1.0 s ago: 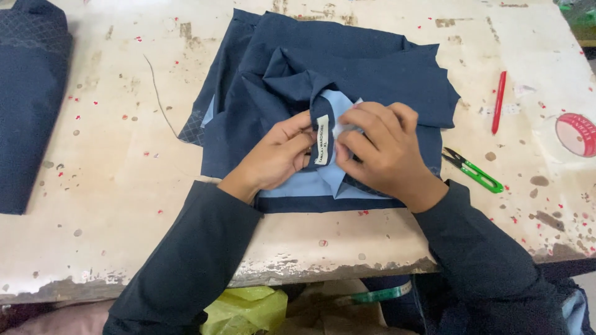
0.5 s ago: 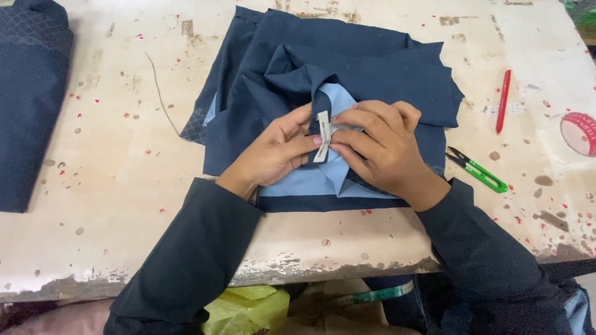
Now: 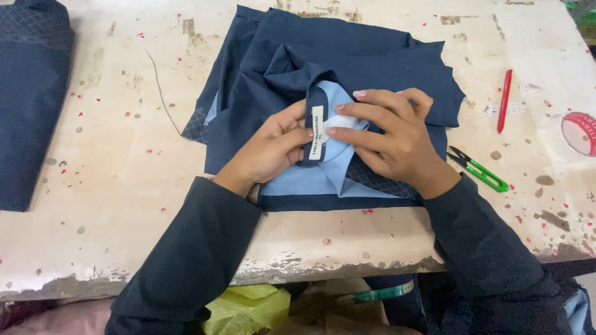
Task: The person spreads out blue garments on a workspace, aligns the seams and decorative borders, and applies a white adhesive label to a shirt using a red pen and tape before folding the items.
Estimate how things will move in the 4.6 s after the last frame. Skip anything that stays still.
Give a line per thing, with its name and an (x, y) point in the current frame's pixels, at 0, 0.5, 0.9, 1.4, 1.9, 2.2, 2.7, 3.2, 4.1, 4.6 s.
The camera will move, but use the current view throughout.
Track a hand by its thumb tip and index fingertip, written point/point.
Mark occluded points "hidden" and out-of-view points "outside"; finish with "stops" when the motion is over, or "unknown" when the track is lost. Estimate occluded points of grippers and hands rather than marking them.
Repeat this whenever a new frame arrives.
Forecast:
navy shirt with light blue panel: (337, 124) (338, 123) (338, 124) (339, 123) (340, 123) (341, 125) (348, 126) stops
small white adhesive label: (339, 124) (334, 128) (337, 136) (328, 145) (335, 143) (337, 153) (330, 159) (327, 160) (327, 142) (294, 120)
left hand: (315, 129)/(331, 98) (313, 138)/(327, 103) (317, 137)/(328, 103) (324, 147)/(337, 104) (319, 145)/(333, 110) (320, 150)/(337, 116) (326, 162)/(345, 126) (323, 168)/(344, 131) (326, 136)/(343, 115) (302, 124)/(308, 92)
right hand: (344, 131)/(332, 135) (344, 134)/(326, 136) (334, 145)/(333, 123) (341, 141)/(345, 119) (346, 135)/(346, 120) (347, 144)/(335, 143) (338, 157)/(337, 154) (333, 152)/(337, 150) (326, 152)/(346, 109) (422, 85)/(453, 70)

